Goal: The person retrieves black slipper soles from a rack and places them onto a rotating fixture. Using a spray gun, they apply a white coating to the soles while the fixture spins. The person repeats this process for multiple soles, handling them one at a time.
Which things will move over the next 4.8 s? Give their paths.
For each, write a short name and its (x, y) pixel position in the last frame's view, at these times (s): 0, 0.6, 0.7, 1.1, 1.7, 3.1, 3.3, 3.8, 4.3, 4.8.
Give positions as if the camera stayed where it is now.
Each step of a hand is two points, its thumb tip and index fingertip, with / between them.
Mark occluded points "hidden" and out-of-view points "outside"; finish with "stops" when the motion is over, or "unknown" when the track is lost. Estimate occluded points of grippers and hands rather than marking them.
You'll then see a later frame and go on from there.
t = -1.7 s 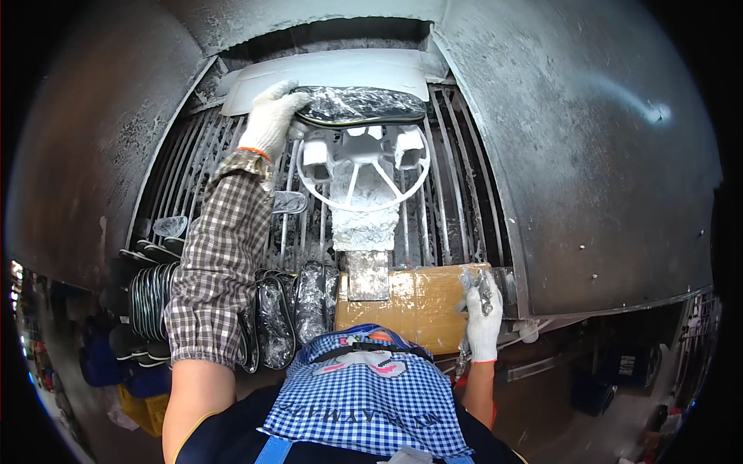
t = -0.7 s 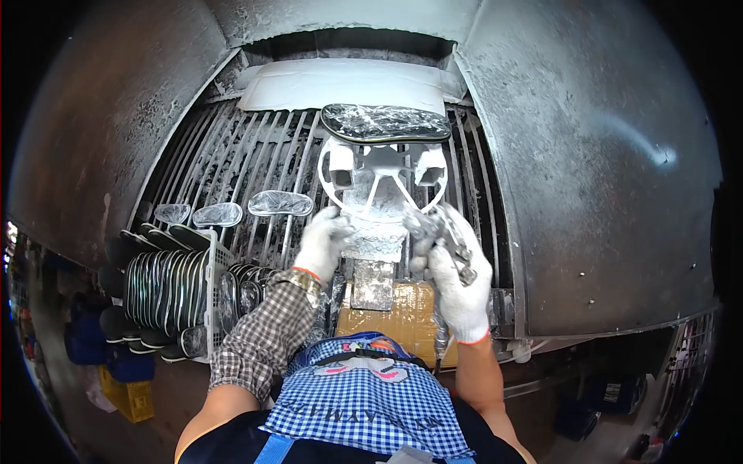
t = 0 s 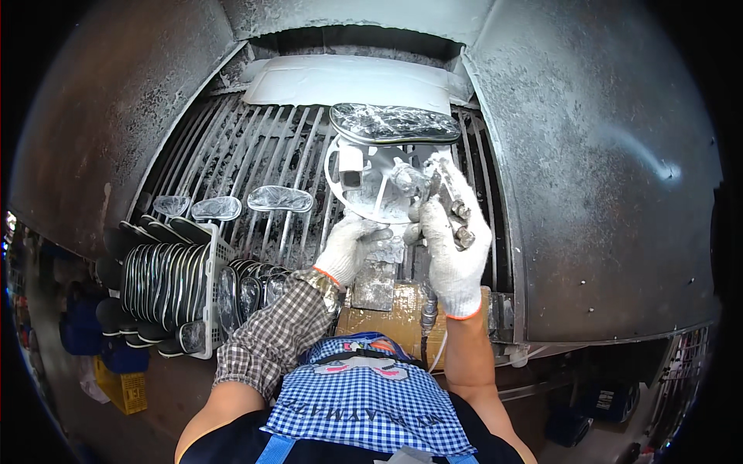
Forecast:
plastic-wrapped black slipper sole: (395, 123) (395, 123) (395, 123) (396, 122) (404, 124) stops
metal spray gun with hose: (430, 195) (464, 197) (470, 197) (489, 199) (513, 222) (478, 209) (486, 205) (477, 202) (475, 192) (457, 195)
left hand: (372, 222)/(376, 205) (365, 223)/(375, 209) (364, 222)/(374, 208) (354, 218)/(365, 204) (325, 204)/(337, 197) (306, 180)/(314, 174) (300, 175)/(309, 169) (319, 195)/(333, 188) (346, 210)/(362, 200) (340, 211)/(355, 201)
right hand: (426, 207)/(440, 168) (460, 206)/(473, 174) (466, 206)/(478, 175) (489, 204)/(500, 179) (514, 229)/(523, 202) (476, 216)/(483, 185) (480, 210)/(494, 181) (471, 207)/(482, 179) (465, 198)/(482, 167) (454, 203)/(464, 170)

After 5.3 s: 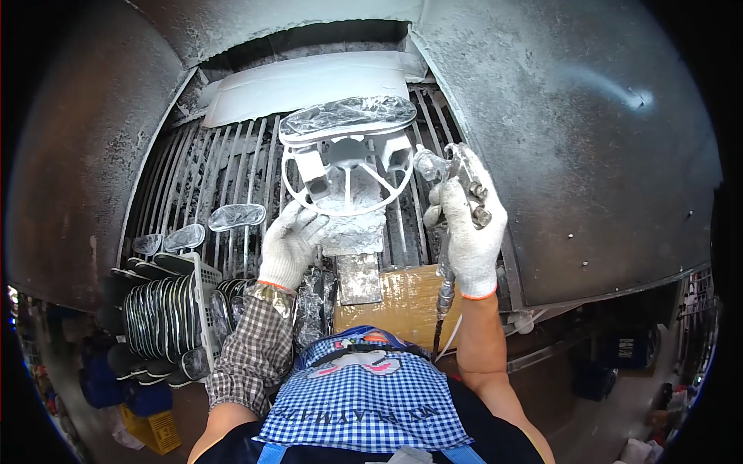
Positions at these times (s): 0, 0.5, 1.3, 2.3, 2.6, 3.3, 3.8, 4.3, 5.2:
plastic-wrapped black slipper sole: (348, 119) (349, 119) (349, 120) (345, 122) (336, 121) (331, 115) (334, 112) stops
metal spray gun with hose: (454, 179) (473, 189) (482, 204) (430, 214) (424, 196) (422, 179) (455, 168) (458, 172) (462, 272)
left hand: (289, 211)/(307, 195) (274, 206)/(287, 196) (312, 215)/(329, 207) (257, 200)/(271, 190) (275, 216)/(288, 208) (289, 221)/(302, 211) (294, 218)/(311, 208) (295, 214)/(311, 202) (326, 128)/(339, 129)
right hand: (448, 182)/(454, 151) (472, 197)/(482, 163) (484, 213)/(492, 175) (431, 231)/(433, 184) (425, 211)/(428, 170) (418, 188)/(423, 153) (452, 175)/(459, 145) (451, 178)/(464, 145) (448, 283)/(467, 254)

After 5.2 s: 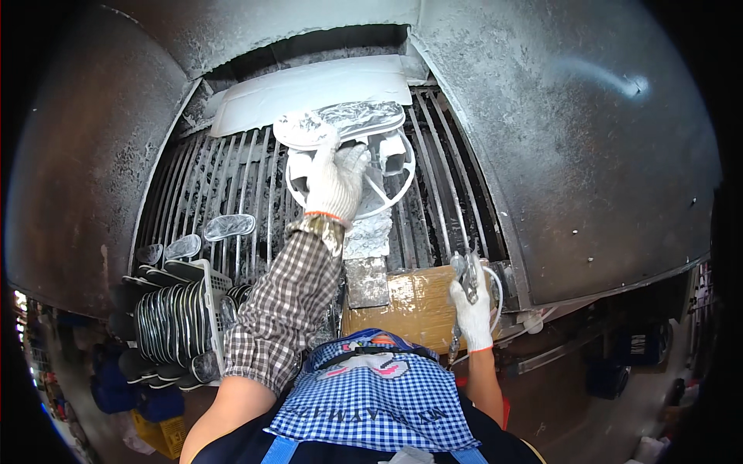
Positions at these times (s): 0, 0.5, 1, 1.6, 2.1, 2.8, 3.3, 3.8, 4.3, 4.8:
plastic-wrapped black slipper sole: (340, 122) (273, 115) (231, 201) (265, 232) stops
plastic-wrapped black slipper sole: (323, 309) (323, 309) (323, 309) (323, 309) (323, 314) (367, 151) (348, 118) (342, 126) (340, 128) (332, 131)
metal spray gun with hose: (467, 274) (454, 290) (455, 290) (452, 289) (448, 293) (461, 292) (462, 292) (462, 291) (459, 282) (394, 215)
left hand: (330, 138)/(342, 138) (270, 125)/(276, 114) (243, 205)/(240, 198) (277, 235)/(288, 239) (328, 285)/(318, 272) (302, 137)/(303, 118) (288, 107)/(289, 97) (294, 123)/(284, 116) (272, 140)/(259, 134) (326, 216)/(336, 204)
right hand: (453, 285)/(472, 256) (441, 301)/(454, 275) (445, 301)/(451, 281) (441, 297)/(446, 280) (439, 301)/(443, 282) (451, 298)/(458, 280) (452, 297)/(459, 279) (451, 298)/(457, 282) (447, 289)/(461, 265) (392, 235)/(397, 187)

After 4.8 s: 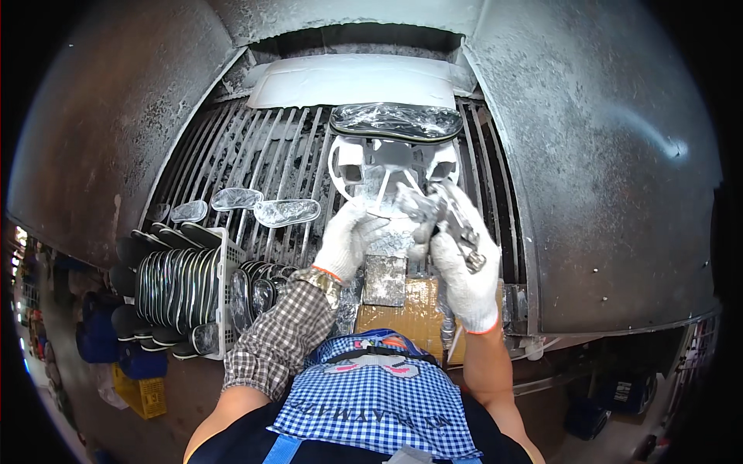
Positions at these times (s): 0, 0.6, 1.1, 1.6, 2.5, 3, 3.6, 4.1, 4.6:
plastic-wrapped black slipper sole: (396, 122) (396, 122) (391, 122) (392, 123) (404, 123) (409, 125) (412, 125) (411, 129) (405, 130)
metal spray gun with hose: (439, 217) (419, 191) (451, 189) (479, 192) (502, 201) (533, 207) (523, 221) (514, 227) (492, 227)
left hand: (361, 206)/(371, 196) (376, 205)/(394, 200) (375, 208)/(388, 202) (369, 208)/(383, 203) (350, 205)/(361, 200) (328, 197)/(340, 194) (367, 210)/(380, 204) (333, 202)/(346, 195) (313, 187)/(322, 182)
right hand: (436, 237)/(445, 191) (419, 210)/(428, 161) (443, 205)/(455, 169) (473, 200)/(484, 168) (497, 209)/(506, 177) (529, 211)/(536, 183) (522, 230)/(527, 199) (521, 236)/(523, 203) (495, 239)/(500, 199)

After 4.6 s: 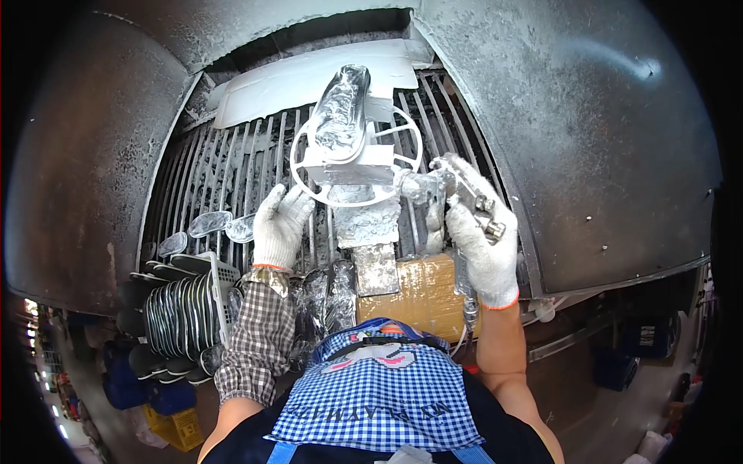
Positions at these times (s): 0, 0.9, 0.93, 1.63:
metal spray gun with hose: (447, 193) (420, 179) (416, 180) (463, 148)
left hand: (275, 193)/(285, 185) (259, 171)/(274, 169) (264, 173)/(277, 174) (302, 197)/(329, 190)
right hand: (451, 205)/(452, 160) (416, 197)/(419, 155) (416, 196)/(419, 154) (451, 154)/(466, 123)

